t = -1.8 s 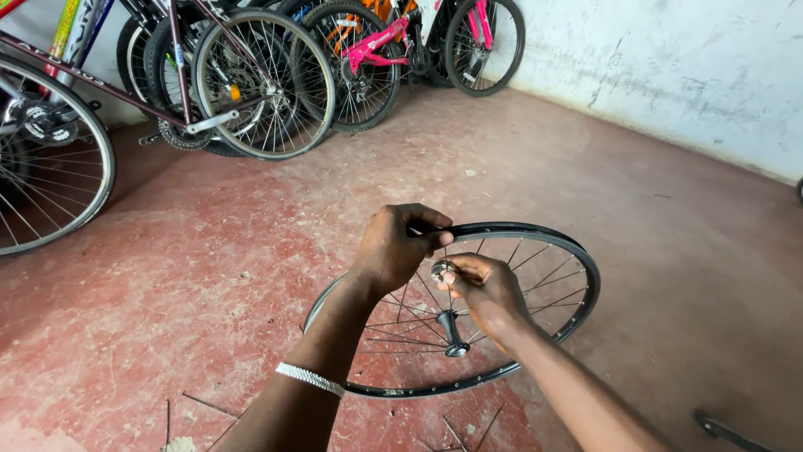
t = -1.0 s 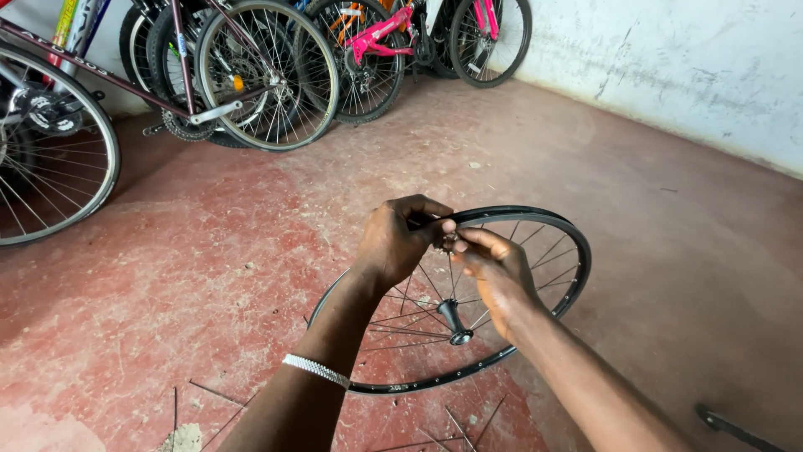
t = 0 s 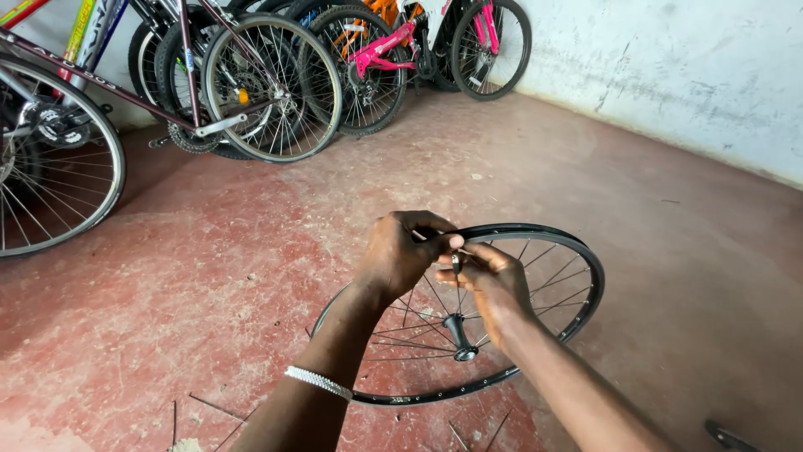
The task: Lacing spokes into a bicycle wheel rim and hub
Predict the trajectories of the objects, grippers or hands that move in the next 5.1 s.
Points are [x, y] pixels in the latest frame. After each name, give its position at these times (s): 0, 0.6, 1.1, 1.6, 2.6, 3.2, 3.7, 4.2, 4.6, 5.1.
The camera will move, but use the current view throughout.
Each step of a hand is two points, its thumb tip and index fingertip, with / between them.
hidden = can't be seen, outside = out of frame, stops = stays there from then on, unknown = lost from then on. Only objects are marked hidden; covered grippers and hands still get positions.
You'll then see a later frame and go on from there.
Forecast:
round metal spoke wrench: [457, 261] [457, 266] [467, 285] [469, 283] [465, 276] [463, 288] [454, 290] [460, 296] [447, 286] [449, 284]
left hand: [450, 241]/[455, 226] [446, 236]/[455, 227] [452, 243]/[454, 233] [449, 239]/[452, 228] [456, 245]/[461, 229] [445, 248]/[446, 229] [437, 242]/[440, 225] stops
right hand: [461, 264]/[452, 244] [434, 280]/[452, 254] [446, 261]/[450, 248] [448, 254]/[454, 247] [456, 252]/[455, 240] [459, 292]/[451, 276] [458, 299]/[460, 284] [467, 301]/[466, 289] [453, 293]/[452, 276] [451, 292]/[452, 278]

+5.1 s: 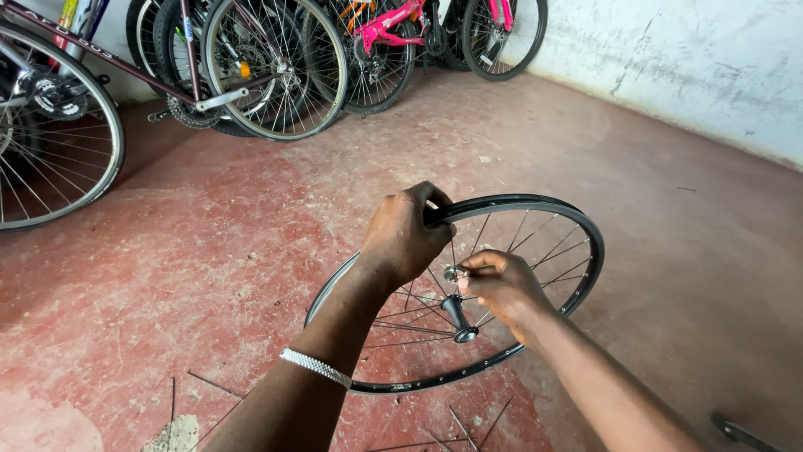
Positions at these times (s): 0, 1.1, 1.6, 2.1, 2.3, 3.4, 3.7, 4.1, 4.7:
black bicycle wheel with hub and spokes: [454, 296] [454, 298] [461, 297] [458, 295] [462, 299] [475, 306] [473, 304] stops
round metal spoke wrench: [455, 274] [453, 241] [474, 239] [468, 240] [472, 244] [498, 252] [502, 260] hidden hidden
left hand: [449, 235]/[449, 213] [452, 227]/[454, 213] [470, 230]/[478, 205] [456, 226]/[467, 205] [457, 226]/[466, 211] [488, 241]/[498, 225] [485, 228]/[492, 217] [459, 221]/[462, 214] [458, 224]/[463, 217]
right hand: [457, 282]/[459, 268] [449, 256]/[445, 231] [483, 230]/[471, 232] [456, 246]/[450, 236] [475, 230]/[458, 232] [522, 237]/[509, 245] [518, 239]/[511, 259] [472, 243]/[470, 240] [469, 242]/[470, 240]

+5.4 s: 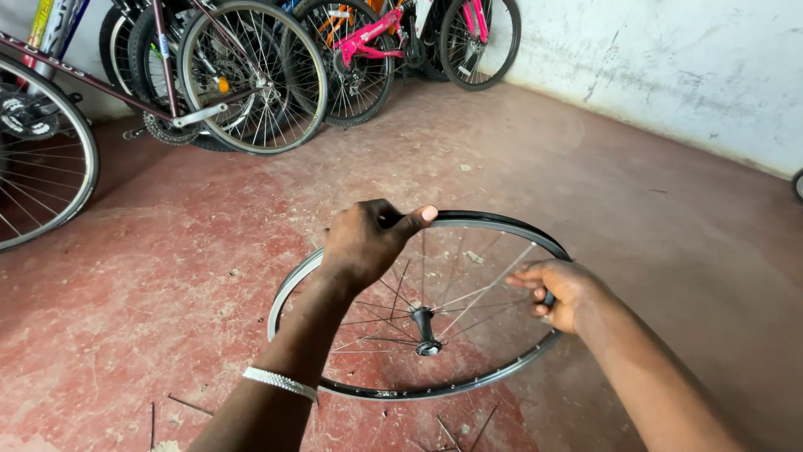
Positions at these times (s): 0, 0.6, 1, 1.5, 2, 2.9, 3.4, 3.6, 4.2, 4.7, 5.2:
black bicycle wheel with hub and spokes: [423, 309] [485, 293] [458, 307] [410, 318] [410, 317] [417, 318] [409, 313] stops
round metal spoke wrench: [548, 299] [513, 292] [487, 287] [472, 275] [458, 262] [457, 253] [447, 241] [455, 246] [454, 240] [452, 243] [483, 276]
left hand: [434, 218]/[404, 238] [439, 254]/[454, 230] [455, 245]/[459, 230] [441, 231]/[442, 221] [445, 234]/[446, 222] [448, 235]/[447, 225] [436, 227]/[456, 214] [445, 228]/[464, 218] [436, 236]/[447, 219] [439, 229]/[446, 221] [449, 234]/[456, 228]
right hand: [522, 271]/[526, 267] [412, 281]/[416, 283] [480, 281]/[478, 270] [472, 273]/[472, 261] [463, 273]/[465, 253] [457, 249]/[456, 245] [455, 245]/[445, 247] [456, 247]/[457, 249] [443, 251]/[439, 248] [460, 233]/[449, 243] [491, 243]/[479, 255]

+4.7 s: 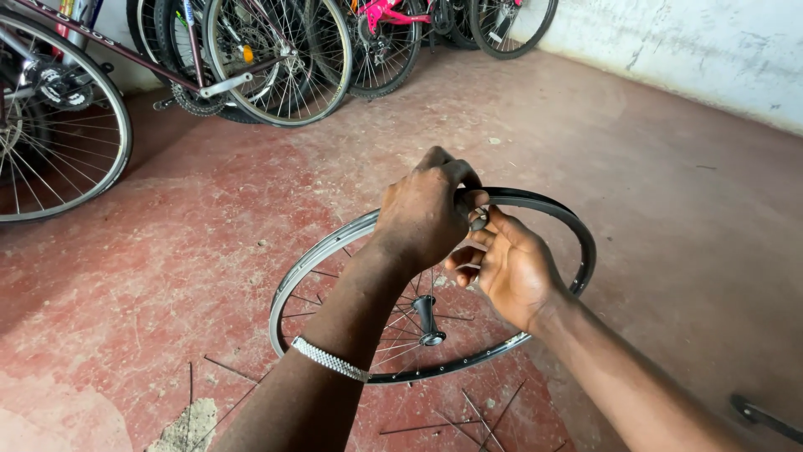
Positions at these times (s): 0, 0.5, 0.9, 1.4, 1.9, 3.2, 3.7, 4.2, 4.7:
black bicycle wheel with hub and spokes: [430, 290] [431, 290] [438, 291] [447, 288] stops
round metal spoke wrench: [478, 218] [507, 255] [496, 250] stops
left hand: [465, 203]/[473, 196] [477, 209]/[483, 203] [472, 204]/[484, 197] [472, 197]/[481, 188] [472, 203]/[484, 194] [480, 203]/[491, 197] [477, 204]/[487, 195] stops
right hand: [487, 208]/[474, 219] [517, 221]/[505, 233] [475, 224]/[483, 216] [473, 221]/[477, 207] [470, 222]/[474, 210] [470, 219]/[471, 209] [470, 219]/[473, 213] stops

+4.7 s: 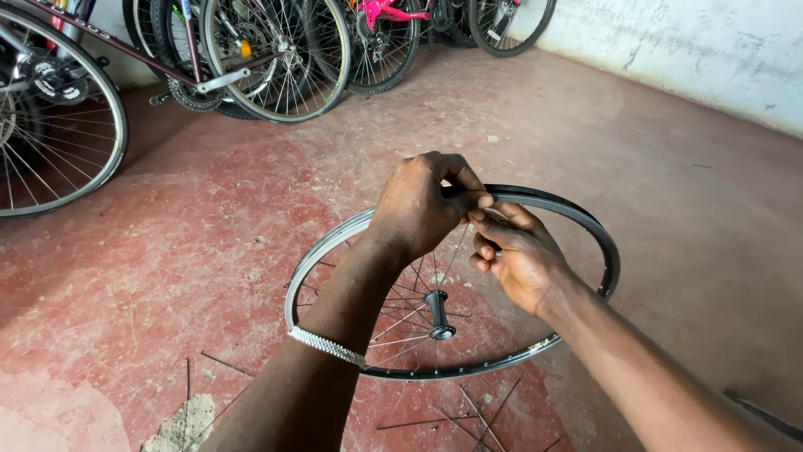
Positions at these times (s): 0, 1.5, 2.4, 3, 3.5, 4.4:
black bicycle wheel with hub and spokes: [447, 285] [433, 284] [452, 292] [467, 295] [460, 291] [466, 294]
left hand: [475, 203]/[481, 195] [470, 196]/[458, 195] [504, 221]/[500, 213] [516, 240]/[510, 235] [512, 231]/[505, 228] [530, 243]/[518, 240]
right hand: [474, 219]/[477, 209] [481, 369]/[493, 366] [437, 287]/[443, 294] [450, 262]/[447, 268] [437, 265]/[439, 277] [449, 261]/[450, 264]

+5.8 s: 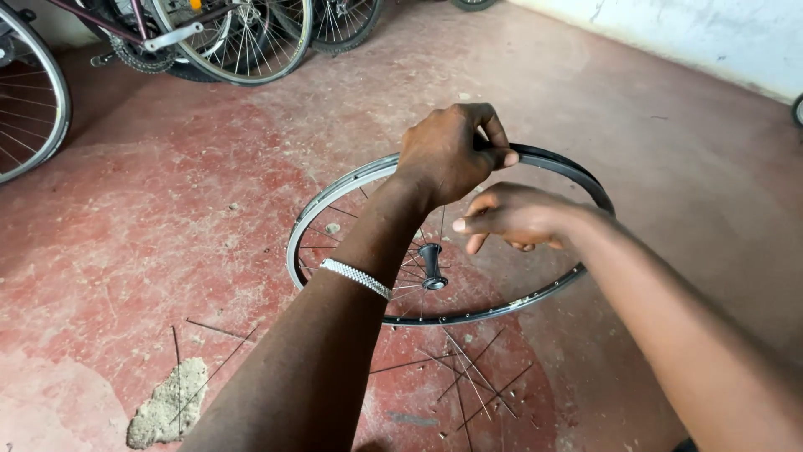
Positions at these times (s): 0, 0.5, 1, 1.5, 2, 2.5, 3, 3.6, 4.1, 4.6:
black bicycle wheel with hub and spokes: [444, 240] [449, 245] [452, 249] [450, 251] [457, 248] [457, 252] [453, 253] [456, 248] stops
round metal spoke wrench: hidden [534, 180] [536, 192] [533, 188] [541, 177] [539, 190] [526, 186] [519, 187] stops
left hand: [505, 163]/[502, 158] [491, 146]/[502, 152] [474, 165]/[493, 160] [478, 167]/[500, 164] [482, 161]/[510, 165] [484, 163]/[507, 164] [480, 171]/[498, 167] [474, 158]/[499, 160] stops
right hand: [465, 225]/[468, 226] [507, 149]/[498, 158] [513, 158]/[506, 156] [519, 162]/[506, 166] [528, 160]/[506, 168] [528, 159]/[504, 166] [517, 159]/[501, 167] [515, 157]/[504, 155] stops

